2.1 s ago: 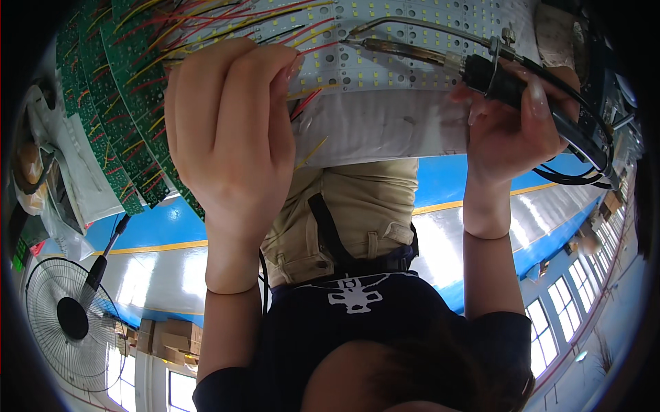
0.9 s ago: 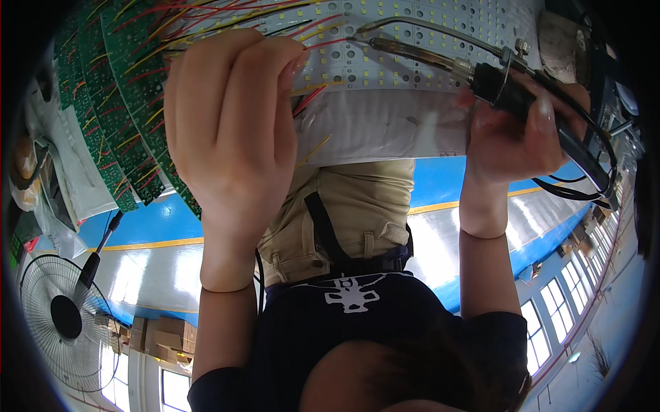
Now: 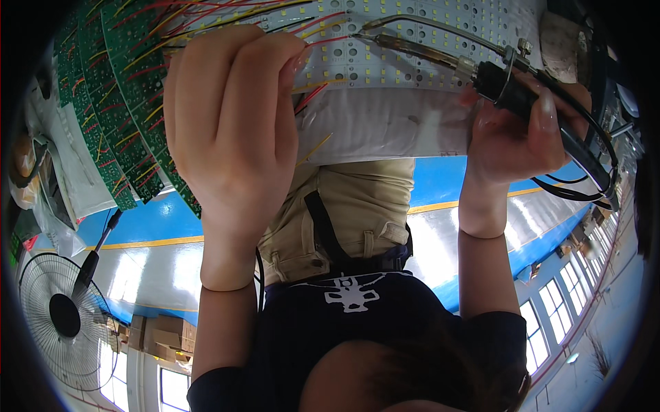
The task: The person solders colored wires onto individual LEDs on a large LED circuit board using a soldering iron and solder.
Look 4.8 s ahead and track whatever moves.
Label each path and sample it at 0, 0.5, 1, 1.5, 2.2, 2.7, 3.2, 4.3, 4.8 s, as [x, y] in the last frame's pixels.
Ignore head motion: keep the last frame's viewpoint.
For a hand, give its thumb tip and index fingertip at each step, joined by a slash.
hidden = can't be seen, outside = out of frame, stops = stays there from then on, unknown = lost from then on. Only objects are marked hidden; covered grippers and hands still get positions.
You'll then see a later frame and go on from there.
soldering iron with solder feed tube: [504, 88] [506, 95] [506, 76] [486, 70] [481, 81] [456, 96] [453, 104] [464, 104] [462, 102]
left hand: [280, 52]/[287, 43] [288, 57]/[295, 50] [317, 66]/[305, 10] [332, 71]/[316, 9] [316, 67]/[317, 14] [337, 63]/[323, 8] [353, 63]/[335, 8] [356, 65]/[337, 10] [358, 65]/[341, 9]
right hand: [524, 87]/[517, 73] [530, 85]/[522, 68] [534, 92]/[528, 76] [517, 86]/[518, 63] [476, 91]/[490, 75] [443, 125]/[462, 99] [437, 134]/[466, 116] [454, 139]/[481, 114] [447, 138]/[471, 112]

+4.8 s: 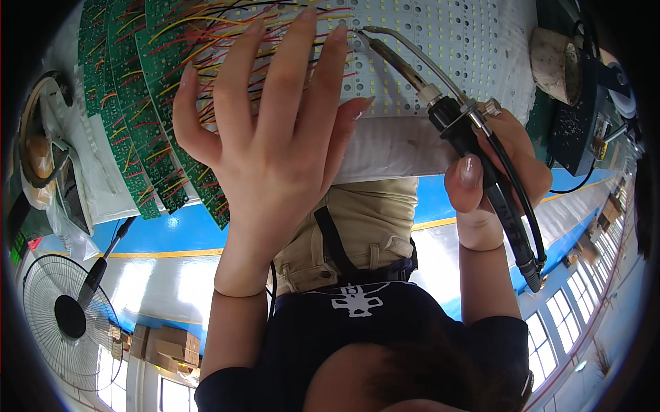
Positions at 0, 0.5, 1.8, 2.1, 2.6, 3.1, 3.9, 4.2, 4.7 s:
soldering iron with solder feed tube: [455, 125] [455, 121] [456, 122] [468, 120] [494, 88] [480, 92] [477, 94] stops
left hand: [365, 94]/[350, 44] [365, 95]/[350, 46] [362, 95]/[346, 46] [362, 95]/[347, 46] [351, 98]/[340, 49] [352, 98]/[337, 49] [370, 98]/[347, 49] stops
right hand: [442, 157]/[463, 132] [447, 149]/[463, 126] [451, 158]/[483, 126] [470, 152]/[483, 124] [511, 113]/[517, 97] [493, 125]/[509, 111] [486, 125]/[507, 111] [483, 126]/[505, 112] [478, 128]/[501, 109]

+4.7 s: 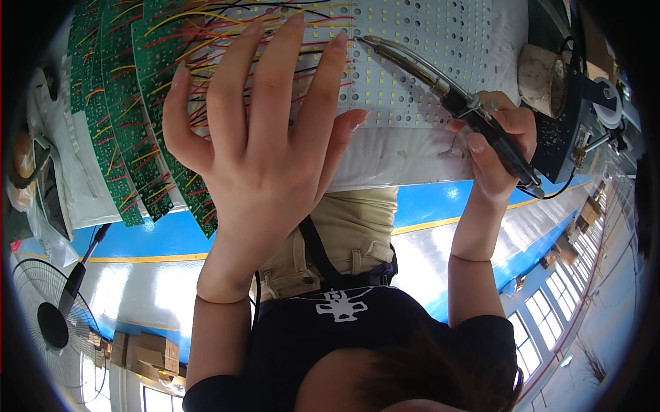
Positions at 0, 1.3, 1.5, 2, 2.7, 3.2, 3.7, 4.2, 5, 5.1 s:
soldering iron with solder feed tube: [463, 106] [461, 105] [462, 105] [462, 104] [482, 109] [550, 166] [549, 171] [551, 170] [463, 127] [461, 118]
left hand: [366, 106]/[346, 53] [347, 107]/[337, 54] [349, 107]/[334, 54] [350, 107]/[335, 54] [344, 106]/[339, 54] [327, 99]/[327, 42] [328, 94]/[328, 41] unknown
right hand: [466, 138]/[488, 120] [464, 140]/[493, 127] [464, 140]/[493, 126] [467, 141]/[494, 125] [493, 143]/[509, 125] [547, 186]/[550, 188] [546, 191]/[549, 190] [555, 190]/[551, 190] [455, 165]/[482, 141] [461, 157]/[483, 131]

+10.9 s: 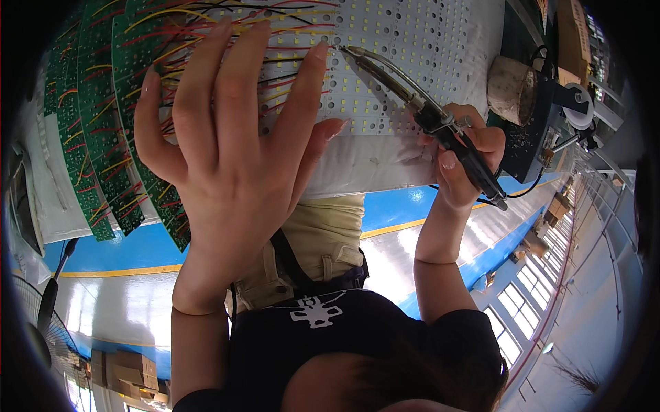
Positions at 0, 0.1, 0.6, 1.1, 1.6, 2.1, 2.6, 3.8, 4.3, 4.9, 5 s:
soldering iron with solder feed tube: [436, 124] [437, 123] [437, 123] [435, 123] [434, 125] [436, 122] [437, 119] [499, 142] [508, 175] [494, 140] [480, 126]
green circuit board strip with colored wires: [130, 100] [130, 100] [130, 100] [130, 100] [130, 100] [130, 100] [130, 100] [130, 100] [130, 100] [142, 68] [130, 70]
left hand: [330, 116]/[317, 58] [333, 115]/[319, 55] [331, 116]/[318, 57] [327, 115]/[317, 56] [331, 116]/[310, 59] [330, 116]/[311, 56] [331, 114]/[314, 55] [307, 112]/[306, 54] [289, 105]/[286, 45] [203, 208]/[200, 206] [209, 184]/[203, 175]
right hand: [442, 158]/[462, 135] [442, 157]/[462, 134] [441, 158]/[462, 135] [442, 161]/[461, 136] [439, 160]/[462, 137] [442, 158]/[464, 136] [442, 156]/[463, 132] [512, 176]/[511, 154] [510, 185]/[508, 182] [509, 166]/[499, 143] [501, 154]/[493, 127]

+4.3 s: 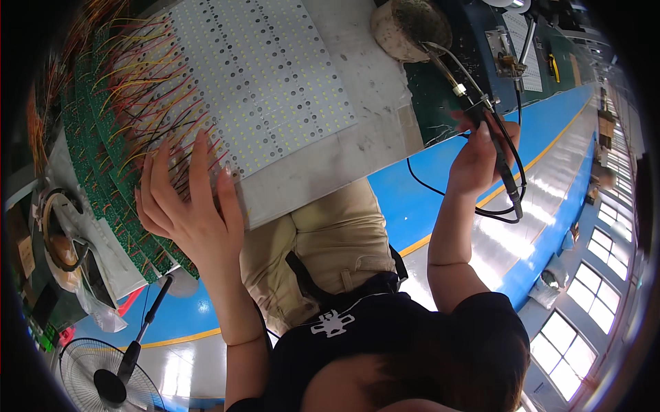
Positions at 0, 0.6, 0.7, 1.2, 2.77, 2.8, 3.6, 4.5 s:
soldering iron with solder feed tube: [478, 115] [416, 92] [386, 90] [382, 81] [367, 80] [366, 80] [368, 85] [350, 106]
green circuit board strip with colored wires: [115, 149] [138, 189] [136, 191] [141, 188] [145, 198] [144, 198] [134, 178] [134, 178]
left hand: [220, 171]/[199, 138] [194, 248]/[185, 245] [202, 234]/[191, 229] [191, 231]/[179, 227] [179, 236]/[168, 236] [179, 236]/[168, 236] [199, 201]/[194, 199] [217, 189]/[215, 176]
right hand: [484, 126]/[486, 124] [453, 107]/[421, 91] [427, 102]/[397, 82] [421, 76]/[376, 76] [412, 80]/[366, 78] [413, 80]/[366, 77] [412, 82]/[367, 80] [371, 86]/[363, 91]

